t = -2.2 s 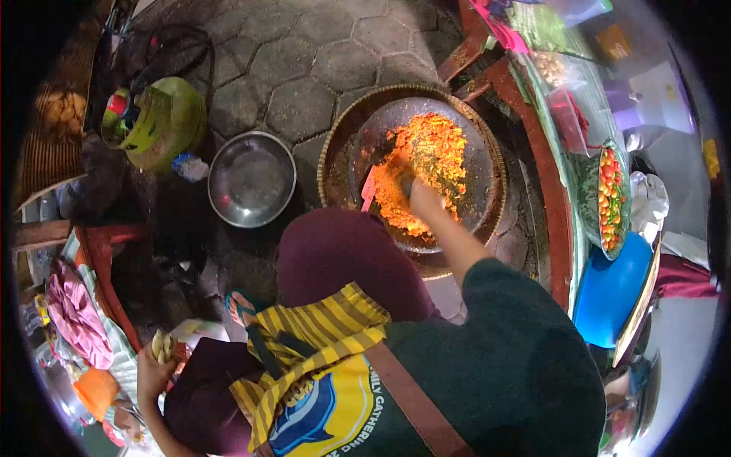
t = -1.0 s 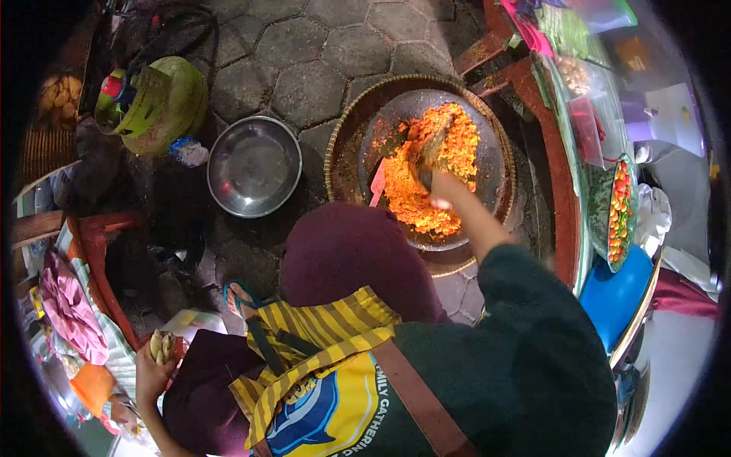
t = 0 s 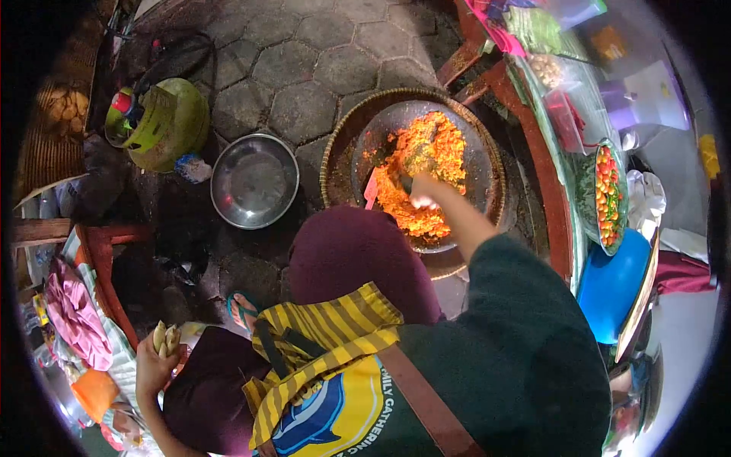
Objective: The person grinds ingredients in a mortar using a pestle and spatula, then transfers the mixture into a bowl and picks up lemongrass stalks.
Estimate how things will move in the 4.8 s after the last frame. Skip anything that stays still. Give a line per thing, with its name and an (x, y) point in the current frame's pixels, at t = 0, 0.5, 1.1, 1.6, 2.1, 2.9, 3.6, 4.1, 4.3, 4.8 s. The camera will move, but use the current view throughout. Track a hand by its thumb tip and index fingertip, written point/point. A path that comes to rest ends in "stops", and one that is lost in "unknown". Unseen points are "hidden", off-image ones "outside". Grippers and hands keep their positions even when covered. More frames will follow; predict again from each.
dark stone pestle: (408, 183) (436, 132) (442, 133) (424, 166) (422, 167) (436, 188) (426, 165) (425, 166) (445, 149) (430, 158)
right hand: (419, 203)/(419, 194) (440, 156)/(440, 155) (449, 157)/(452, 155) (432, 186)/(435, 164) (431, 185)/(435, 165) (451, 204)/(448, 190) (437, 187)/(439, 172) (439, 189)/(445, 183) (449, 168)/(455, 164) (439, 176)/(441, 155)

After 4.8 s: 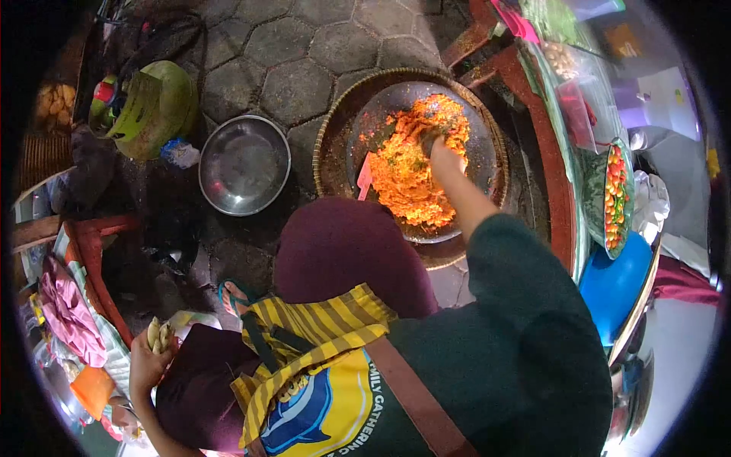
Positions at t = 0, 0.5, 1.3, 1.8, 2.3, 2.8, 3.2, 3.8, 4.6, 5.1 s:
dark stone pestle: (431, 143) (431, 141) (406, 164) (400, 158) (397, 172) (426, 182) (416, 182) (416, 177) (439, 146) (424, 147)
left hand: (174, 346)/(167, 338) (171, 346)/(162, 338) (167, 346)/(156, 330) (170, 351)/(161, 340) (171, 350)/(162, 339) (173, 350)/(164, 344) (168, 343)/(158, 328) (171, 344)/(161, 339) (173, 340)/(164, 320) (166, 346)/(158, 334)
right hand: (440, 163)/(443, 140) (435, 161)/(440, 146) (417, 187)/(419, 180) (410, 180)/(413, 161) (407, 187)/(409, 169) (437, 197)/(437, 176) (429, 196)/(429, 186) (428, 197)/(429, 179) (454, 174)/(456, 170) (441, 172)/(443, 167)

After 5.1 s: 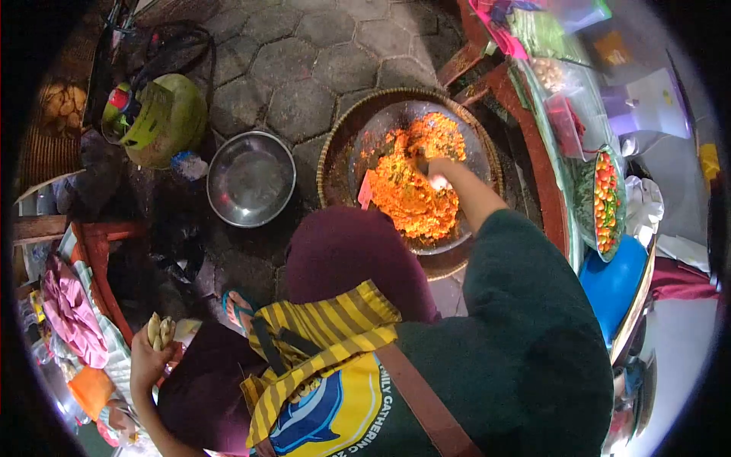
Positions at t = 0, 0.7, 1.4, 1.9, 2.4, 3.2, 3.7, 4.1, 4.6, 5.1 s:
dark stone pestle: (421, 163) (426, 196) (423, 167) (422, 159) (415, 178) (425, 153) (440, 142) (426, 152) (435, 149) (428, 158)
bunch of lemongrass stalks: (160, 331) (161, 347) (158, 335) (158, 336) (158, 347) (160, 338) (162, 337) (162, 331) (161, 330) (163, 323)
left hand: (173, 345)/(166, 333) (173, 353)/(167, 348) (167, 344)/(163, 336) (172, 346)/(164, 338) (174, 355)/(168, 351) (176, 351)/(167, 342) (176, 349)/(168, 339) (175, 345)/(169, 334) (175, 343)/(167, 334) (176, 339)/(168, 323)
right hand: (437, 186)/(440, 182) (437, 213)/(436, 198) (440, 193)/(441, 187) (436, 182)/(433, 166) (430, 191)/(432, 179) (434, 172)/(436, 163) (453, 161)/(451, 152) (434, 165)/(437, 155) (448, 164)/(445, 157) (441, 171)/(443, 158)

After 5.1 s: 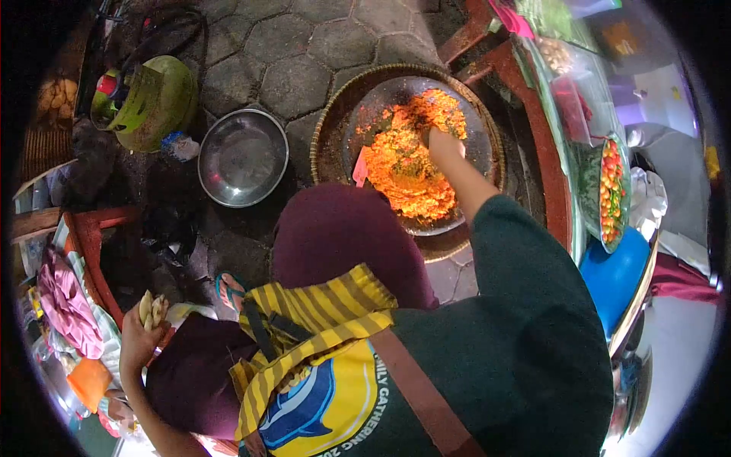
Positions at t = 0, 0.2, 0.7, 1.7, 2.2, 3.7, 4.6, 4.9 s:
dark stone pestle: (427, 136) (456, 173) (447, 180) (429, 135) (414, 154) (424, 165) (398, 209) (428, 136)
bunch of lemongrass stalks: (152, 310) (148, 319) (149, 319) (148, 321) (149, 309) (153, 325) (155, 334) (156, 327)
left hand: (164, 326)/(156, 310) (160, 334)/(152, 312) (161, 332)/(151, 313) (162, 338)/(154, 319) (163, 329)/(158, 313) (166, 341)/(160, 319) (168, 344)/(161, 335) (171, 338)/(159, 331)
right hand: (440, 149)/(443, 136) (469, 185)/(465, 169) (459, 191)/(456, 176) (415, 132)/(414, 122) (419, 177)/(428, 167) (434, 188)/(438, 186) (417, 215)/(411, 198) (438, 152)/(442, 149)

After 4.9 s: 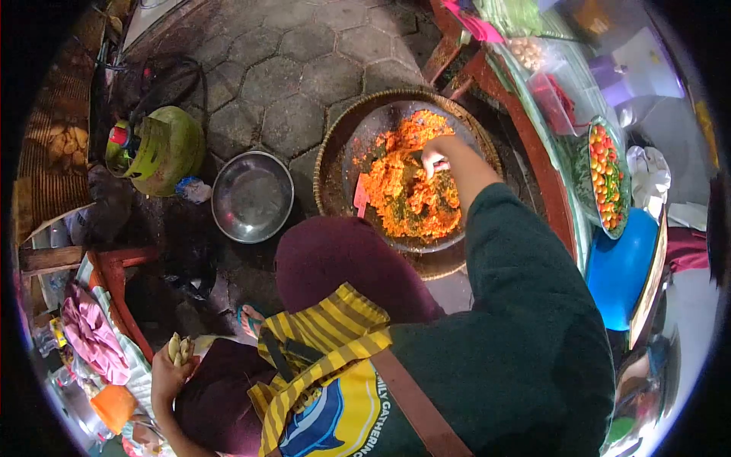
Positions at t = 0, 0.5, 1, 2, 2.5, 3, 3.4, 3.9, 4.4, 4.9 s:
dark stone pestle: (420, 157) (413, 157) (414, 159) (413, 159) (401, 163) (409, 158) (412, 157) (398, 155) (414, 144) (403, 156)
right hand: (432, 170)/(436, 167) (427, 177)/(425, 154) (426, 171)/(426, 166) (422, 182)/(422, 165) (409, 183)/(409, 164) (419, 176)/(420, 160) (423, 181)/(423, 162) (416, 176)/(417, 167) (422, 170)/(424, 165) (416, 181)/(418, 174)

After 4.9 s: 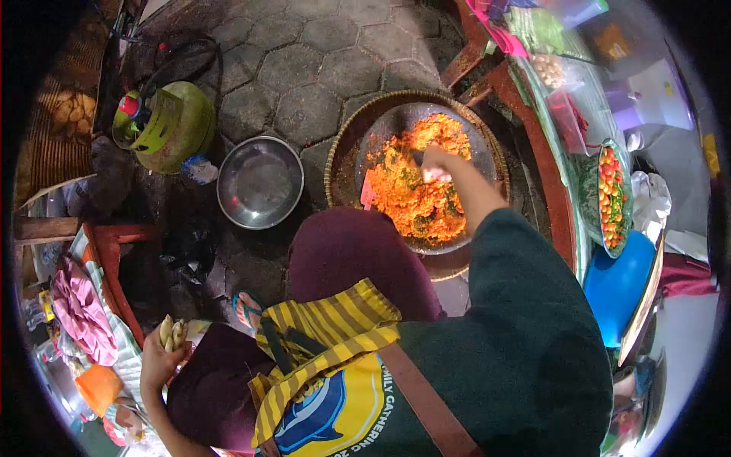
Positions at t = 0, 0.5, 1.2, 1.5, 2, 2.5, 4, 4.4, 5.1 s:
dark stone pestle: (418, 157) (438, 172) (421, 206) (444, 141) (428, 160) (428, 159) (428, 172) (440, 218) (429, 167)
bunch of lemongrass stalks: (172, 334) (172, 330) (172, 344) (176, 331) (175, 334) (175, 333) (173, 344) (173, 356) (173, 351)
left hand: (189, 347)/(179, 336) (186, 343)/(176, 331) (183, 347)/(175, 340) (185, 340)/(174, 329) (186, 345)/(179, 333) (188, 343)/(176, 326) (185, 353)/(177, 343) (185, 364)/(177, 352) (185, 361)/(175, 350)
right hand: (428, 183)/(431, 176) (452, 194)/(452, 190) (437, 219)/(435, 201) (453, 162)/(458, 159) (437, 180)/(440, 167) (439, 184)/(444, 169) (441, 198)/(440, 181) (456, 227)/(451, 213) (442, 193)/(441, 179)

